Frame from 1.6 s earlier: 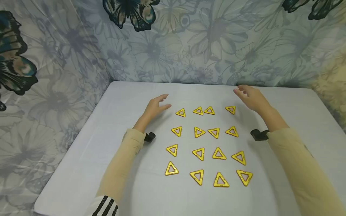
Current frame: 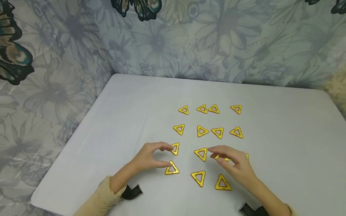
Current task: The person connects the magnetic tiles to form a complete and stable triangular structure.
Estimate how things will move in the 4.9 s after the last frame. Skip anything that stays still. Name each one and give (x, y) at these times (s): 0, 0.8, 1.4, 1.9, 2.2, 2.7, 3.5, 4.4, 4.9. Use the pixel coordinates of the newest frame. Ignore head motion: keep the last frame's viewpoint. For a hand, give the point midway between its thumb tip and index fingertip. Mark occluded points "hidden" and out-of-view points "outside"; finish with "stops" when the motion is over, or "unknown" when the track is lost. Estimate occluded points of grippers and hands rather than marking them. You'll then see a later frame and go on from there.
yellow triangular magnetic tile: (172, 169) (172, 169) (173, 168) (174, 169) (175, 171) (178, 173) (184, 175) (189, 176) (189, 176)
left hand: (176, 158) (178, 169) (178, 170) (180, 169) (181, 171) (184, 173) (190, 176) (195, 176) (195, 176)
right hand: (217, 156) (207, 167) (202, 177) stops

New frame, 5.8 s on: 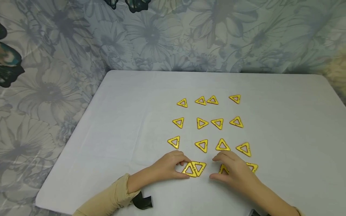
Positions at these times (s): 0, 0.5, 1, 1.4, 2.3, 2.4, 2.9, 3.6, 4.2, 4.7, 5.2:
yellow triangular magnetic tile: (190, 170) (190, 173) (190, 174) (190, 174) (192, 176) (193, 177) (192, 177) (193, 178) (194, 177) (194, 174) (195, 173)
yellow triangular magnetic tile: (198, 167) (198, 167) (198, 167) (198, 167) (198, 167) (202, 174) (201, 175) (202, 178) stops
yellow triangular magnetic tile: (224, 171) (224, 173) (224, 173) (220, 176) (212, 179) (211, 180) (211, 181) (212, 185) (211, 188) (207, 191) (207, 192)
left hand: (195, 171) (195, 175) (195, 175) (194, 176) (197, 179) (197, 179) (198, 179) (199, 179) (199, 177) (197, 174) (198, 173)
right hand: (215, 172) (224, 174) (225, 174) (221, 176) (213, 180) (212, 180) (212, 183) (215, 183) (257, 166) (255, 174) (252, 175)

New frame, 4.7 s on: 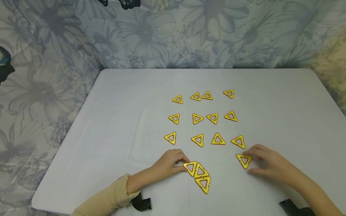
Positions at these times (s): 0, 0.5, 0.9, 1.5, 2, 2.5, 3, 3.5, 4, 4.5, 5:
yellow triangular magnetic tile: (191, 168) (192, 167) (193, 167) (194, 167) (196, 168) stops
yellow triangular magnetic tile: (200, 172) (201, 172) (202, 172) (203, 172) (206, 174) stops
yellow triangular magnetic tile: (204, 184) (204, 185) (205, 184) (206, 184) (208, 186) stops
yellow triangular magnetic tile: (244, 160) (242, 162) (238, 163) (226, 167) (220, 167) (216, 170) stops
left hand: (194, 168) (195, 167) (196, 167) (198, 169) (201, 170) (203, 172) (203, 172) (203, 173) (204, 170) (203, 143) (188, 137)
right hand: (250, 165) (247, 166) (242, 166) (230, 169) (223, 170) (220, 172) stops

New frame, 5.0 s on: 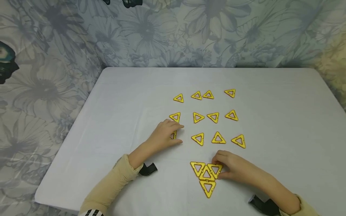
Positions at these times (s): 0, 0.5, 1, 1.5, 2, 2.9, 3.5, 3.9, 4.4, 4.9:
yellow triangular magnetic tile: (172, 136) (172, 136) (172, 136) (174, 134) (175, 136) (181, 142) (188, 148) (190, 148) (192, 151) (196, 155)
left hand: (189, 136) (180, 138) (180, 138) (182, 136) (183, 138) (188, 145) (194, 151) (196, 149) (197, 152) (201, 154)

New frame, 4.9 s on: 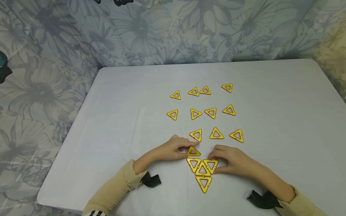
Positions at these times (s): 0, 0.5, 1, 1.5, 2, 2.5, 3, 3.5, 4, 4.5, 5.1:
yellow triangular magnetic tile: (197, 135) (197, 135) (197, 135) (197, 135) (197, 135) (197, 135) (197, 135) (196, 135) (198, 135) (202, 136) (205, 142)
left hand: (199, 150) (199, 156) (198, 157) (198, 157) (198, 157) (198, 157) (195, 157) stops
right hand: (214, 167) (215, 168) (215, 168) (215, 168) (216, 163) (213, 141) (204, 137) (202, 136) (204, 136) (208, 137) (210, 142)

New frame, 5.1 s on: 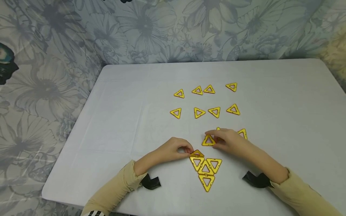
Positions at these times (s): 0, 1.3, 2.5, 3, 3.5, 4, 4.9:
yellow triangular magnetic tile: (209, 141) (213, 153) stops
left hand: (197, 155) (198, 156) (197, 156) (197, 156) (197, 156) (207, 154) (209, 153)
right hand: (214, 141) (218, 153) (220, 154) (220, 156) (220, 155) (222, 155) (227, 141)

